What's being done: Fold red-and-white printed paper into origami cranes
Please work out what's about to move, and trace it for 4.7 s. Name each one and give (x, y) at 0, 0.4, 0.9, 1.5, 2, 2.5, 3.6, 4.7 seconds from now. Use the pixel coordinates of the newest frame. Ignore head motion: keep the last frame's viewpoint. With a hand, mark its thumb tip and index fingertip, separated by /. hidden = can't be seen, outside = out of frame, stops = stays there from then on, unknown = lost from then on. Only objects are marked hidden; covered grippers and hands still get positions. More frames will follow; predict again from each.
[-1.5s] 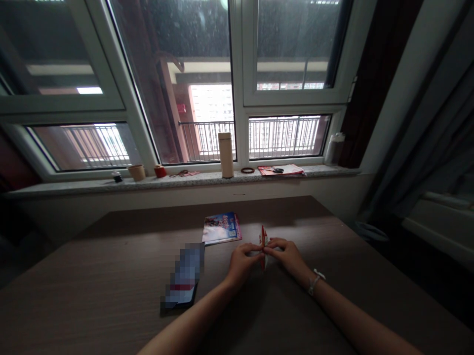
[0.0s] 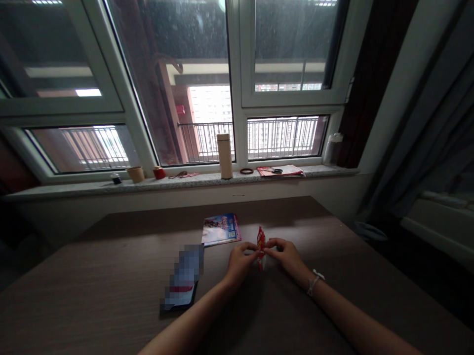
red-and-white folded origami paper: (261, 247) (263, 249) (262, 251) (263, 252) (263, 252) (263, 252) (262, 258) (263, 259)
right hand: (264, 249)/(265, 248) (264, 249)/(268, 247) (264, 250)/(266, 243) (263, 246)/(262, 247) (263, 248)/(267, 247) (264, 250)/(270, 245) (264, 259)/(263, 254) (265, 257)/(262, 252)

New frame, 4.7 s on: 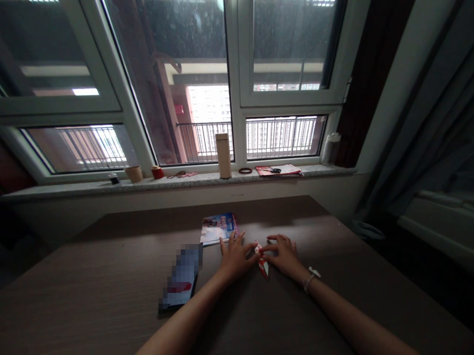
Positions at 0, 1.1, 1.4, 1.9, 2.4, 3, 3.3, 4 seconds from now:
left hand: (259, 255)/(257, 244) (254, 254)/(251, 253) (255, 257)/(251, 255) (256, 259)/(254, 259) (259, 263)/(257, 259) (259, 261)/(258, 258) stops
right hand: (264, 256)/(260, 251) (262, 254)/(261, 256) (264, 254)/(261, 254) (264, 255)/(259, 253) (266, 251)/(264, 250) (262, 254)/(262, 254) (263, 257)/(263, 257) (262, 265)/(263, 261)

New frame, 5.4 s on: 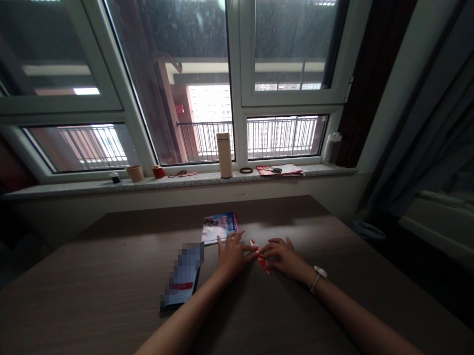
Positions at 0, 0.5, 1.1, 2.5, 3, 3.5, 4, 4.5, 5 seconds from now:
left hand: (257, 254)/(256, 248) (255, 253)/(255, 247) (255, 251)/(252, 241) (254, 253)/(255, 246) (255, 251)/(254, 243) (253, 248)/(252, 239) (255, 254)/(257, 246) (253, 250)/(254, 246) (254, 249)/(254, 242)

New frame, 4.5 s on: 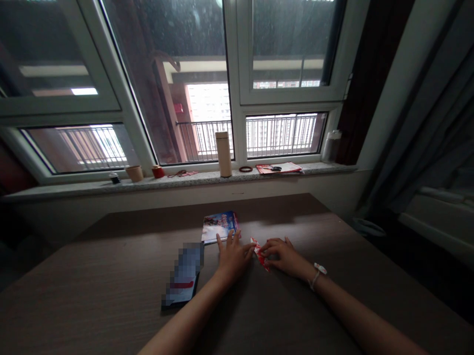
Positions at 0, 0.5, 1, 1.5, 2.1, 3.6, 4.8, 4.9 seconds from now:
right hand: (264, 264)/(260, 260) (264, 262)/(261, 260) (264, 262)/(260, 259) (266, 260)/(260, 261) (264, 256)/(259, 257) (264, 249)/(261, 251) stops

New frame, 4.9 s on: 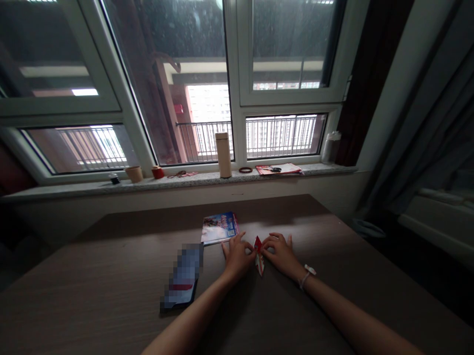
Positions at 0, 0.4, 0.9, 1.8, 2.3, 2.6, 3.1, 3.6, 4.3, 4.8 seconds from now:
left hand: (254, 252)/(255, 253) (255, 251)/(255, 253) (255, 250)/(253, 251) (256, 250)/(256, 249) (255, 250)/(251, 240) (256, 251)/(255, 248) (256, 248)/(254, 239) (256, 247)/(256, 248) stops
right hand: (262, 249)/(261, 253) (261, 248)/(261, 254) (261, 249)/(262, 255) (261, 249)/(260, 250) (261, 248)/(260, 250) (260, 250)/(259, 247) (263, 248)/(261, 239) (261, 249)/(261, 245) stops

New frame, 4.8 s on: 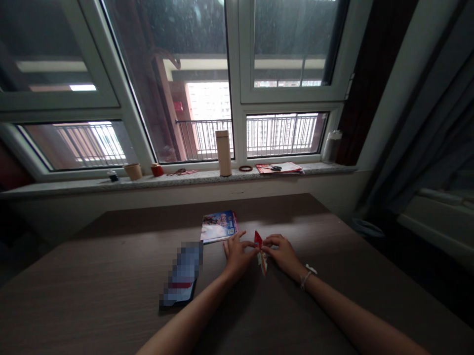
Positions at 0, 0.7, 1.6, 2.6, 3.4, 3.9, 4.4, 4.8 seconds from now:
red-and-white folded origami paper: (261, 252) (258, 254) (261, 256) (263, 241) (263, 254) stops
left hand: (257, 249)/(256, 248) (254, 248)/(254, 249) (256, 248)/(255, 247) (251, 244)/(251, 240) (254, 248)/(254, 244) (255, 252)/(255, 249) stops
right hand: (263, 246)/(261, 245) (260, 249)/(260, 249) (263, 244)/(262, 248) (268, 242)/(268, 243) (263, 250)/(262, 255) (263, 252)/(263, 253) (262, 254)/(261, 250) (262, 253)/(261, 250)

